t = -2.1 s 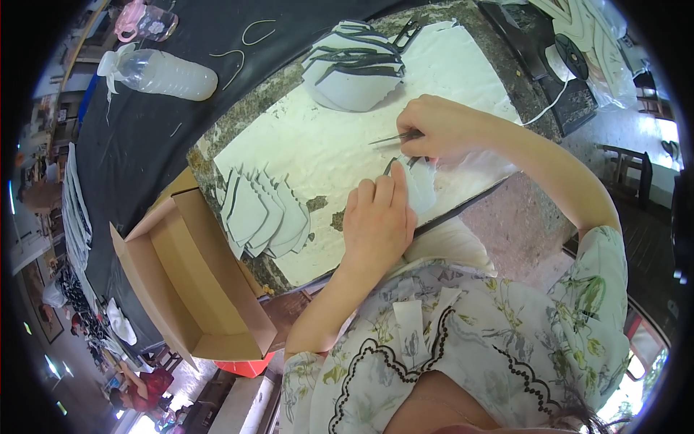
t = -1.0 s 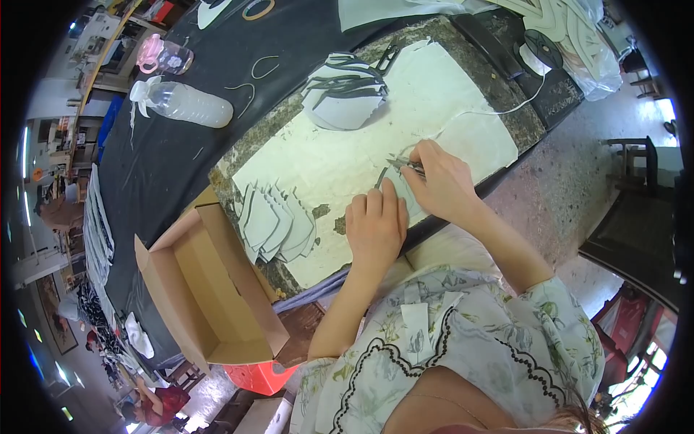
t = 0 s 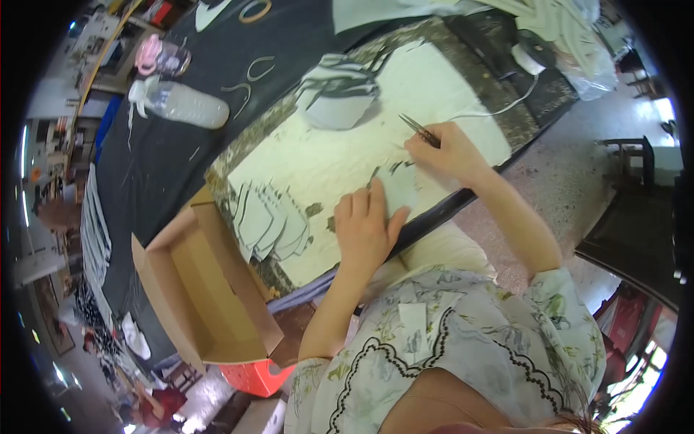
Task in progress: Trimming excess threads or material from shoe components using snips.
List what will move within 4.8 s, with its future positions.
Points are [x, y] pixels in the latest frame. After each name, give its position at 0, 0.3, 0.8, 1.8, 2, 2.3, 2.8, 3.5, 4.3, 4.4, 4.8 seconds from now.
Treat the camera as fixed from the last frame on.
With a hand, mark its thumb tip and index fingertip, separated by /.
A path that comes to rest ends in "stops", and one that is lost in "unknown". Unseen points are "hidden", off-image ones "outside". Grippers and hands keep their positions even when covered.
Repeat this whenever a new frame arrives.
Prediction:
metal thread snips: [422, 131] [385, 149] [385, 166] [387, 184] [396, 182] [390, 201] [440, 111] [350, 225] [375, 187] [378, 189] [372, 181]
thin white tape from spool: [477, 114] [457, 117] [463, 115] [512, 106] [512, 106] [512, 106] [512, 106] [536, 108] [448, 164] [448, 165] [449, 158]
grey shoe piece with black trim: [399, 189] [393, 197] [396, 198] [388, 205] [391, 204] [287, 220] [253, 237] stops
grey shoe piece with black trim: hidden hidden hidden hidden hidden [386, 191] [386, 191] [386, 191] [386, 191] [386, 191] [387, 218]
left hand: [401, 210]/[372, 181] [399, 215]/[371, 184] [400, 215]/[374, 182] [390, 218]/[369, 184] [394, 214]/[374, 191] [298, 209]/[278, 199] [349, 233]/[334, 217] [317, 235]/[324, 244] [347, 217]/[346, 213] [355, 216]/[355, 219] [381, 231]/[374, 216]
right hand: [404, 146]/[413, 156] [381, 162]/[380, 156] [403, 164]/[392, 156] [407, 191]/[373, 176] [410, 191]/[381, 171] [407, 205]/[379, 184] [421, 125]/[417, 107] [349, 245]/[347, 240] [364, 212]/[368, 212] [367, 215]/[370, 213] [373, 202]/[383, 207]

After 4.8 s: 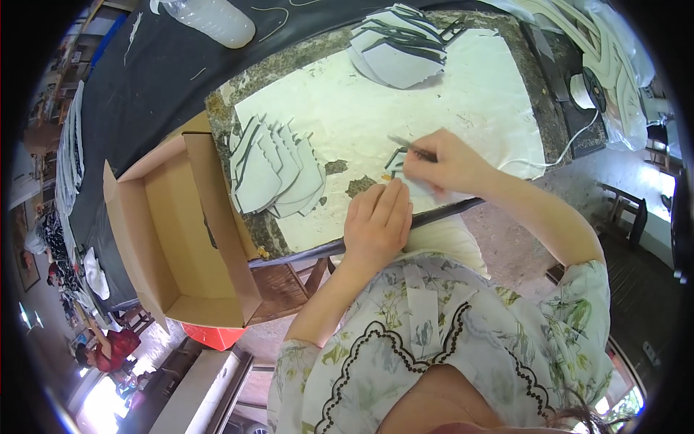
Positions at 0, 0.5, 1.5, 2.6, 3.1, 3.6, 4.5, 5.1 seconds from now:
metal thread snips: [415, 149] [416, 153] [421, 145] [436, 130] [459, 146] [456, 139] [432, 166] [513, 117]
thin white tape from spool: [527, 163] [522, 160] [540, 158] [553, 149] [548, 151] stops
grey shoe piece with black trim: [418, 192] [417, 189] [428, 179] [440, 172] [442, 168] [440, 164] [431, 153] [268, 177]
left hand: [407, 204]/[406, 187] [407, 204]/[405, 183] [403, 202]/[414, 165] [414, 186]/[433, 141] [410, 191]/[427, 147] [423, 181]/[426, 144] [422, 176]/[421, 154] [287, 201]/[276, 184]
right hand: [409, 171]/[418, 180] [412, 169]/[422, 181] [430, 153]/[437, 155] [444, 141]/[451, 131] [459, 152]/[473, 148] [453, 141]/[464, 143] [439, 175]/[436, 147] [493, 110]/[495, 95]

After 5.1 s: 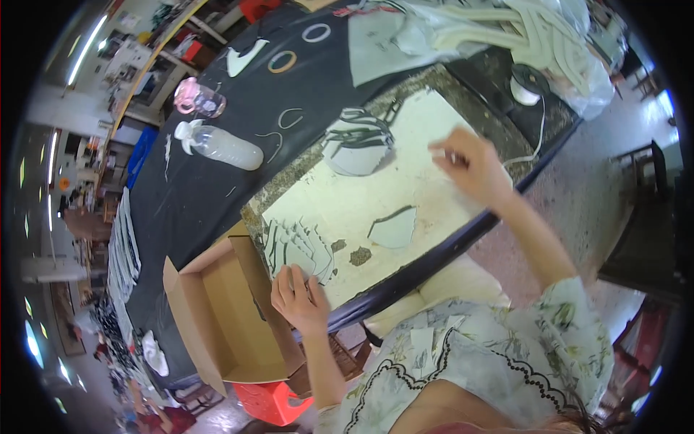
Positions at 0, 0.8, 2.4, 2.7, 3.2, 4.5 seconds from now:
metal thread snips: [453, 157] [392, 226] [401, 209] [401, 209] [406, 195] [435, 202]
thin white tape from spool: [520, 159] [499, 157] [495, 150] [495, 153] [499, 140] [484, 153]
grey shoe piece with black trim: [394, 229] [394, 229] [404, 228] [405, 226] [409, 222] [414, 227]
left hand: [312, 276]/[301, 265] [375, 242]/[379, 245] [404, 263]/[399, 232] [404, 263]/[399, 233] [408, 256]/[404, 223] [407, 252]/[404, 212]
right hand: [436, 160]/[432, 148] [389, 242]/[394, 246] [411, 215]/[419, 212] [409, 214]/[417, 212] [412, 203]/[423, 202] [435, 206]/[448, 196]

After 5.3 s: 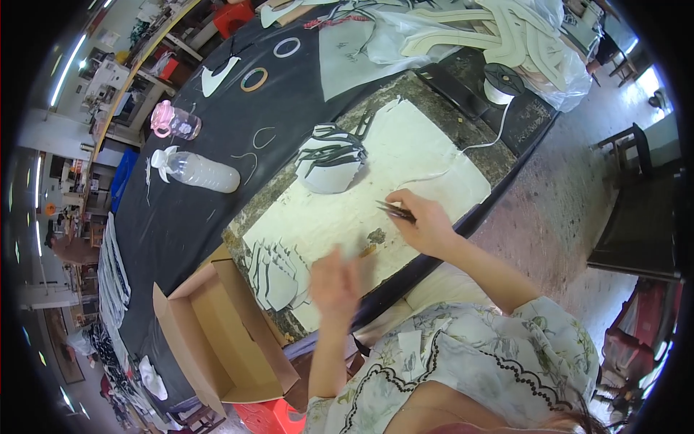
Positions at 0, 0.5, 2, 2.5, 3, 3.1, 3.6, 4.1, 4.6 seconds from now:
metal thread snips: [398, 210] [400, 184] [373, 228] [375, 226] [374, 222] [374, 221] [372, 205] [380, 197] [384, 172]
thin white tape from spool: [461, 152] [458, 139] [453, 172] [451, 175] [451, 174] [452, 174] [456, 159] [461, 151] [476, 157]
grey shoe piece with black trim: hidden hidden [383, 255] [382, 249] [387, 246] [388, 245] [388, 239] [389, 236] [393, 235]
left hand: [351, 260]/[337, 248] [286, 229]/[273, 218] [391, 274]/[379, 258] [381, 269]/[368, 254] [379, 271]/[366, 244] [380, 271]/[368, 243] [381, 268]/[372, 236] [385, 259]/[373, 224] [384, 251]/[380, 213]
right hand: [392, 217]/[392, 202] [401, 194]/[401, 189] [373, 241]/[381, 245] [376, 234]/[384, 235] [377, 227]/[384, 222] [377, 228]/[384, 222] [378, 215]/[389, 213] [386, 205]/[393, 203] [387, 190]/[389, 174]

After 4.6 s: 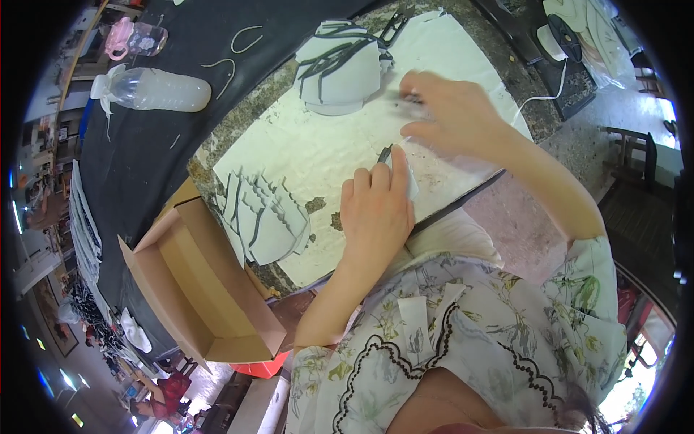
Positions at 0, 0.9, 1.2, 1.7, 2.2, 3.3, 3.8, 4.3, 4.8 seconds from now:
metal thread snips: [410, 100] [416, 155] [389, 201] [397, 184] [467, 94] [395, 210] [374, 165] [414, 129] [392, 166]
thin white tape from spool: [529, 100] [529, 100] [529, 100] [529, 100] [529, 100] [544, 130] [527, 154] [529, 132] [527, 136]
grey shoe piece with black trim: [409, 179] [391, 183] [373, 211] [250, 227] [243, 231] stops
grey shoe piece with black trim: hidden hidden [381, 173] [381, 173] [381, 173] [381, 173] [384, 192] [401, 179] [402, 201]
left hand: [395, 198]/[396, 151] [394, 212]/[382, 182] [370, 192]/[370, 184] [261, 247]/[253, 241] unknown
right hand: [412, 124]/[415, 103] [402, 163]/[412, 152] [391, 204]/[382, 189] [402, 191]/[392, 173] [450, 105]/[455, 67] [383, 224]/[380, 220] [378, 174]/[380, 170] [405, 153]/[414, 155] [393, 185]/[404, 189]

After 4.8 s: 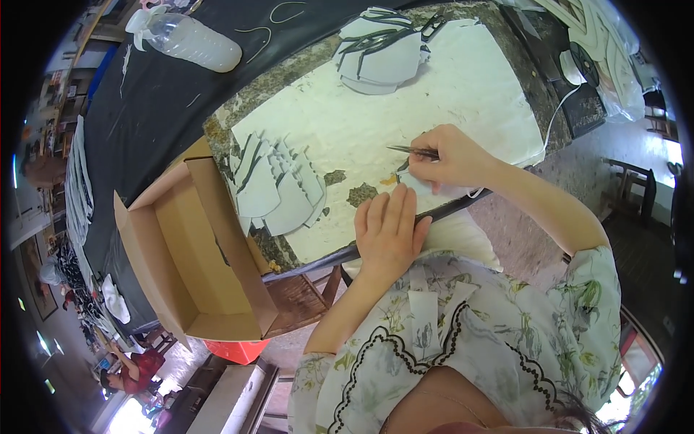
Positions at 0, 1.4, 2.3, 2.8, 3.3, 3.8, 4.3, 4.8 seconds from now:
metal thread snips: [416, 151] [416, 133] [423, 118] [432, 98] [449, 144] [457, 120] [473, 118] [395, 181]
thin white tape from spool: [544, 141] [549, 127] [552, 124] [553, 127] [554, 131] [551, 110] [547, 117] [537, 111]
grey shoe piece with black trim: [421, 187] [431, 167] [438, 159] [439, 162] [436, 162] [435, 159] [435, 159] [263, 200]
left hand: [424, 218]/[411, 192] [422, 195]/[414, 164] [423, 182]/[422, 152] [426, 184]/[426, 155] [422, 183]/[425, 158] [420, 179]/[422, 154] [416, 181]/[408, 152] [296, 187]/[275, 170]
right hand: [415, 169]/[424, 175] [424, 143]/[430, 138] [429, 126]/[437, 120] [436, 126]/[438, 113] [448, 147]/[464, 143] [441, 126]/[459, 122] [446, 130]/[462, 111] [407, 186]/[401, 174]

